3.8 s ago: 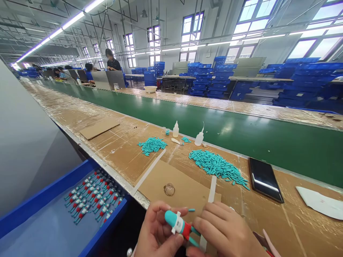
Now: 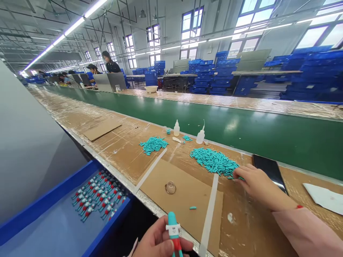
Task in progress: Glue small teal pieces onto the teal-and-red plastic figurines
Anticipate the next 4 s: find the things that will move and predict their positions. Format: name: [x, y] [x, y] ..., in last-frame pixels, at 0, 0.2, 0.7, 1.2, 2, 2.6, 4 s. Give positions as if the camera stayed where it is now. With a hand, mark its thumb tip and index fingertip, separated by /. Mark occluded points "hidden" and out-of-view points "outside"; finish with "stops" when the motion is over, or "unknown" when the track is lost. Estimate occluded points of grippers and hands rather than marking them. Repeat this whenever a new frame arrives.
teal-and-red figurine: hidden [173, 236] [163, 243] [156, 236] [156, 238] [156, 236] [162, 227]
small teal piece: hidden hidden hidden [209, 179] [178, 186] hidden [166, 216]
right hand: [238, 177]/[237, 183] [235, 175]/[232, 176] [217, 181]/[221, 188] [212, 179]/[209, 179] [181, 180]/[178, 185] [173, 183]/[172, 187] [166, 210]/[165, 221]

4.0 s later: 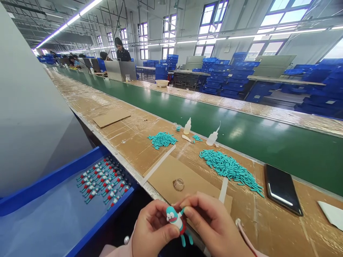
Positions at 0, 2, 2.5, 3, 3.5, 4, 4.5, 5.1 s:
teal-and-red figurine: [176, 222] hidden hidden [152, 213] [157, 213] [172, 212] [178, 217] [176, 215]
small teal piece: [182, 211] hidden hidden hidden [166, 221] hidden hidden hidden
small teal piece: hidden hidden hidden [183, 178] [184, 183] [185, 191] [183, 207] [182, 204]
right hand: [184, 206]/[179, 216] [168, 148]/[167, 149] [179, 146]/[176, 145] [187, 176]/[181, 177] [185, 179]/[177, 183] [185, 185]/[180, 190] [181, 201]/[182, 210] [183, 198]/[185, 210]

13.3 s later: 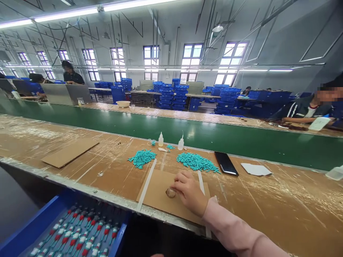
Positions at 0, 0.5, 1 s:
right hand: [175, 185]/[171, 191] [174, 185]/[176, 193] [176, 202]/[172, 209]

